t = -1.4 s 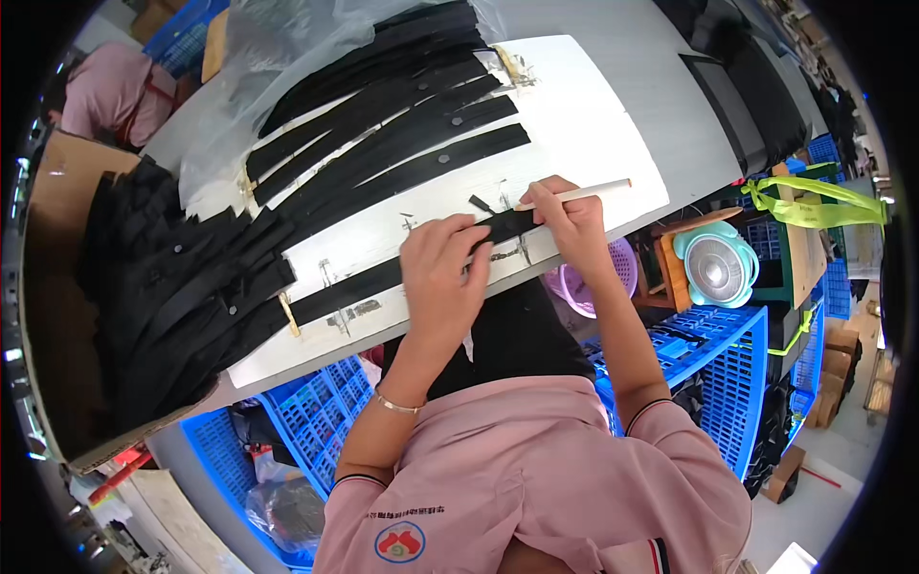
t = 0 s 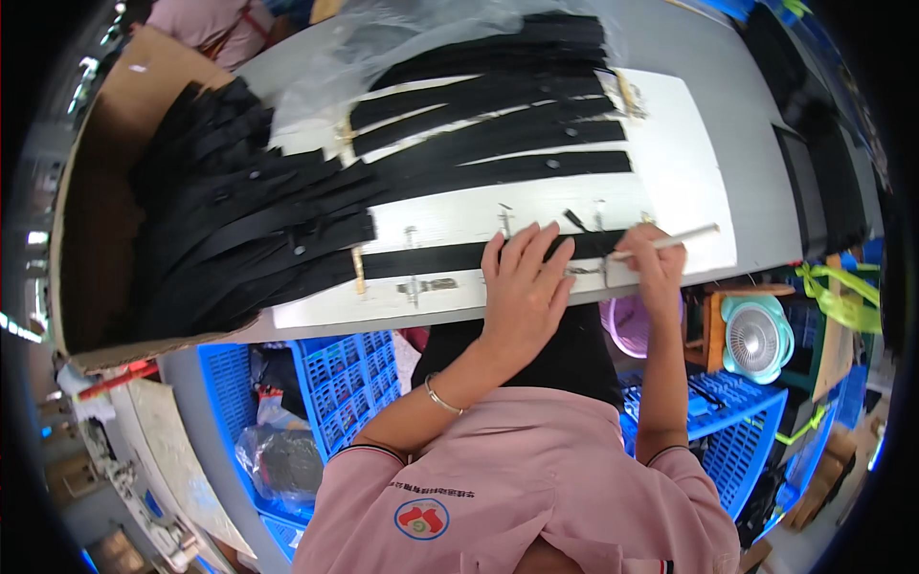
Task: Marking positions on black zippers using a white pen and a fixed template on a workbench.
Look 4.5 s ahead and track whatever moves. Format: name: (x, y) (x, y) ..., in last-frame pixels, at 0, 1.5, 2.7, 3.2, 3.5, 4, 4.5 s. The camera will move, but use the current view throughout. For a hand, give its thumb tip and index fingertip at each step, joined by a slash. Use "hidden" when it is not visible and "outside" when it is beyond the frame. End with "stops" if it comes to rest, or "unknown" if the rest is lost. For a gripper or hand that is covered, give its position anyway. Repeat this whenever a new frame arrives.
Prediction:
white marking pen: (663, 241) (582, 302) (662, 295) (607, 292) (505, 241) (476, 241) (468, 244)
black zipper: (478, 255) (498, 174) stops
black zipper: hidden (447, 255) (499, 254) (489, 252) (465, 252) (476, 253) (488, 254)
left hand: (565, 280)/(569, 247) (533, 288)/(520, 233) (445, 308)/(390, 264) (445, 304)/(392, 263) (452, 305)/(396, 261) unknown
right hand: (631, 233)/(620, 251) (564, 285)/(568, 250) (657, 259)/(653, 239) (570, 245)/(561, 215) (456, 233)/(441, 231) (429, 243)/(428, 246) (423, 252)/(427, 261)

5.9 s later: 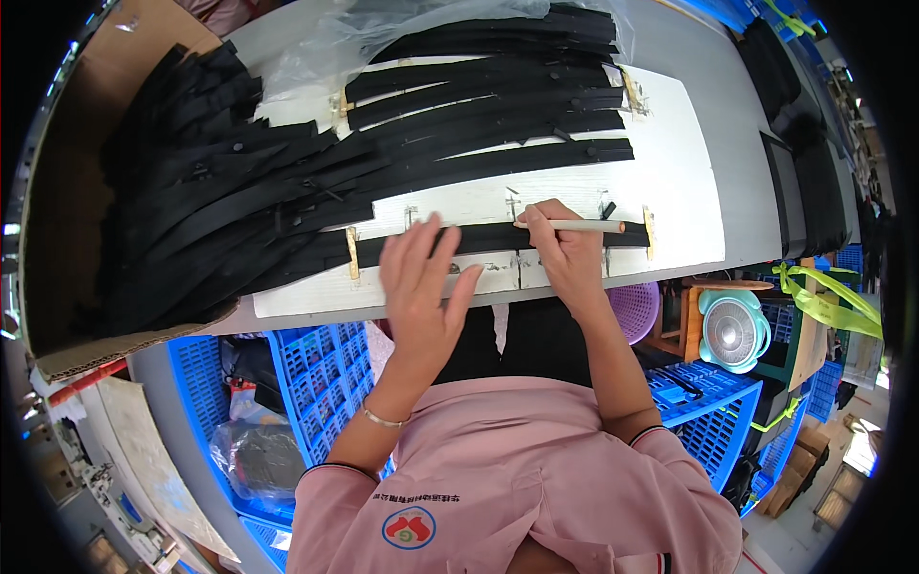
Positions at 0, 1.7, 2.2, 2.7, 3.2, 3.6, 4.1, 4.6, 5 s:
white marking pen: (572, 225) (609, 285) (611, 284) (618, 283) (645, 233) (638, 233) (640, 229) (673, 241) (672, 238)
black zipper: (495, 237) (498, 233) (498, 236) (487, 239) (483, 239) (482, 239) (480, 239) (498, 202) (509, 164)
left hand: (474, 270)/(449, 229) (484, 243)/(484, 233) (591, 251)/(604, 226) (581, 241)/(585, 229) (583, 240)/(586, 231) (585, 241)/(586, 232) (581, 240)/(585, 227) (565, 251)/(565, 205) (432, 232)/(452, 189)
right hand: (529, 214)/(523, 225) (602, 262)/(613, 235) (605, 262)/(611, 242) (612, 264)/(618, 241) (609, 220)/(604, 220) (610, 220)/(602, 221) (607, 226)/(600, 232) (640, 225)/(625, 236) (641, 221)/(627, 230)

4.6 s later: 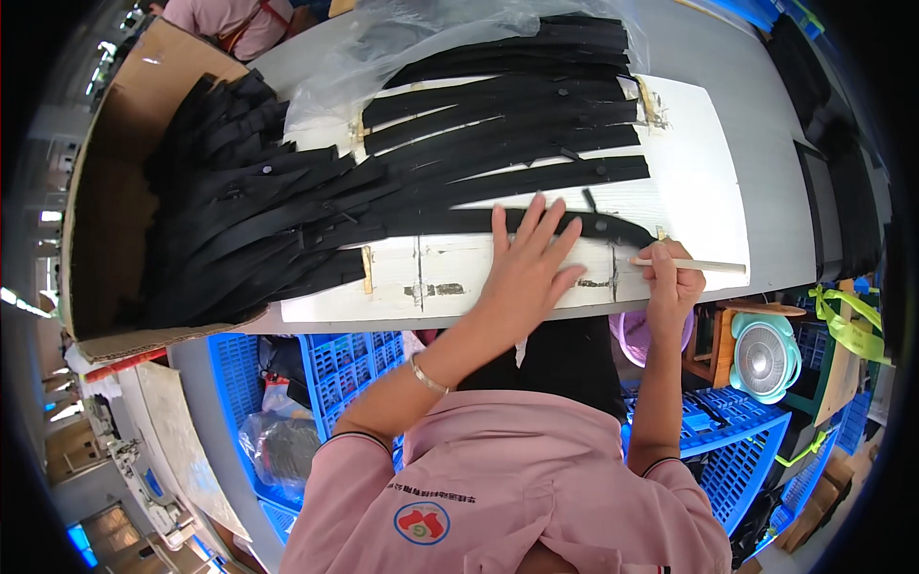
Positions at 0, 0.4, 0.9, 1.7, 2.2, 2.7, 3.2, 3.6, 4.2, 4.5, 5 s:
white marking pen: (689, 264) (689, 261) (676, 261) (651, 308) (660, 308) (489, 247) (481, 248) (476, 256) (582, 245) stops
black zipper: (514, 221) (524, 181) stops
black zipper: hidden hidden (341, 243) (513, 256) (513, 256) (508, 258) (508, 257) (508, 256) (509, 255) (507, 256) (515, 257)
left hand: (576, 273)/(577, 225) (444, 251)/(461, 211) (439, 238)/(436, 221) (485, 307)/(457, 257) (457, 307)/(416, 257) (464, 308)/(418, 255) unknown
right hand: (654, 247)/(639, 258) (656, 243)/(642, 252) (644, 240)/(634, 234) (644, 283)/(653, 253) (650, 274)/(648, 246) (441, 247)/(442, 244) (438, 248)/(440, 246) (434, 264)/(436, 263) (547, 233)/(539, 240) (540, 232)/(532, 236) (540, 236)/(537, 242)

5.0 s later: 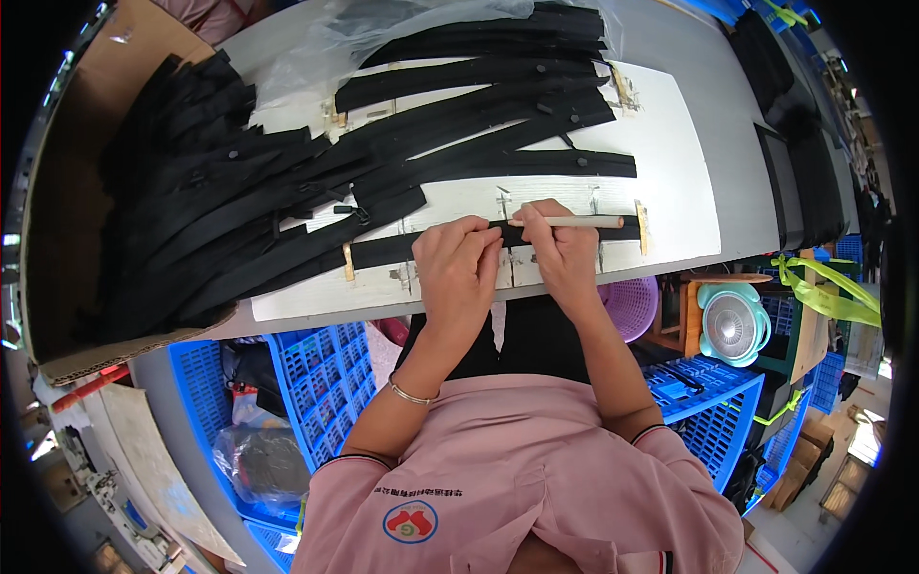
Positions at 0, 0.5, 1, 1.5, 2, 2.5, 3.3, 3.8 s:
white marking pen: (567, 221) (557, 227) (648, 220) (638, 220) (631, 216) (615, 237) (580, 281) (628, 276)
black zipper: (500, 234) (496, 231) (485, 231) (480, 237) (472, 232) (474, 228) (495, 175) (495, 175)
black zipper: hidden hidden hidden hidden hidden hidden (427, 256) (498, 229)
left hand: (495, 245)/(494, 235) (492, 246)/(492, 236) (521, 241)/(522, 233) (578, 235)/(579, 225) (573, 231)/(574, 221) (377, 228)/(372, 207) (533, 236)/(533, 220) (451, 258)/(450, 235)
right hand: (525, 212)/(520, 219) (521, 228)/(518, 243) (619, 207)/(603, 215) (606, 206)/(595, 210) (603, 214)/(593, 222) (593, 209)/(595, 198) (563, 260)/(581, 232) (604, 262)/(624, 230)

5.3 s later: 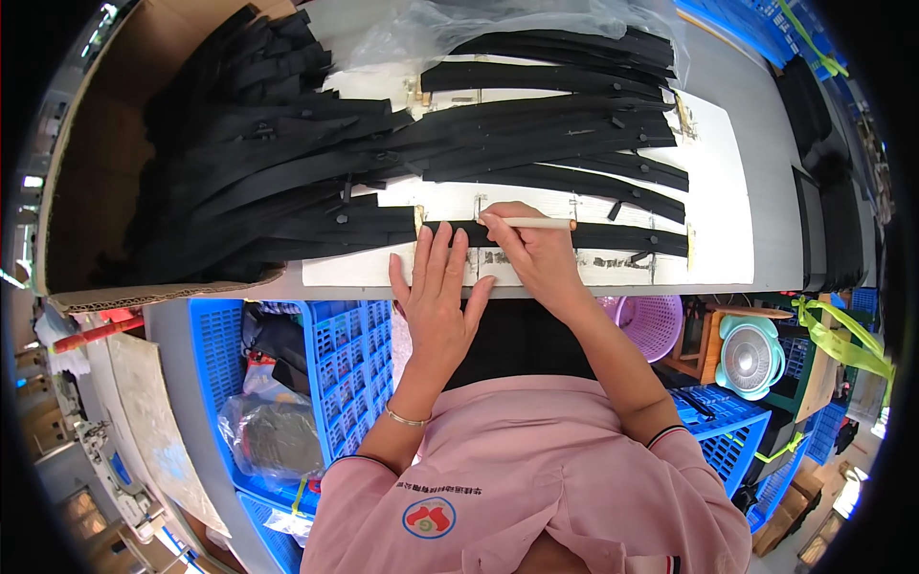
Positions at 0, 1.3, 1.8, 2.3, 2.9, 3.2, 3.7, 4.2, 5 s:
white marking pen: (528, 222) (628, 220) (618, 222) (654, 255) (659, 294) (658, 297) (697, 250) (667, 229) (666, 240)
right hand: (489, 222)/(485, 218) (593, 212)/(578, 218) (584, 221)/(575, 230) (615, 241)/(604, 245) (651, 268)/(670, 245) (653, 268)/(668, 246) (668, 234)/(669, 227) (648, 224)/(642, 231) (649, 240)/(643, 246)

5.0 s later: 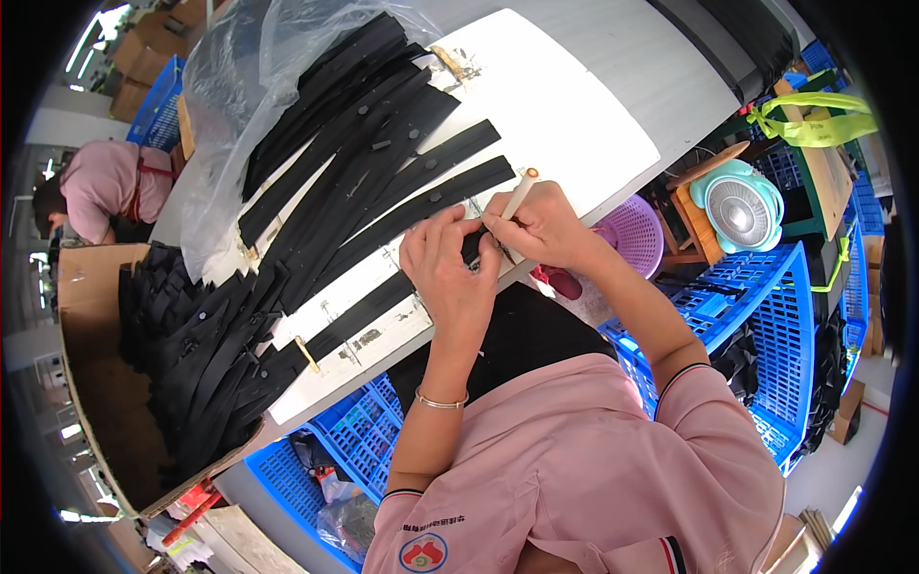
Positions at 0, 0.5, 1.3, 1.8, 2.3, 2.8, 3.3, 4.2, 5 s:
white marking pen: (513, 204) (563, 176) (552, 168) (524, 274) (565, 243) (573, 241) (576, 233) (382, 293) (373, 292)
black zipper: (404, 286) (408, 274) (368, 189) stops
black zipper: hidden hidden (227, 351) (375, 307) (412, 277) (409, 283) (415, 275) (402, 282) (408, 281)
left hand: (485, 239)/(475, 229) (436, 279)/(440, 224) (265, 297)/(257, 285) (464, 247)/(458, 225) (391, 306)/(381, 285) (367, 329)/(335, 308) (380, 349)/(342, 325) (386, 343)/(345, 323) (383, 342)/(344, 324)
right hand: (488, 223)/(495, 227) (517, 202)/(518, 216) (512, 186)/(508, 203) (490, 240)/(478, 212) (541, 222)/(527, 196) (552, 212)/(534, 190) (557, 208)/(537, 188) (340, 306)/(336, 297) (341, 310)/(347, 306)

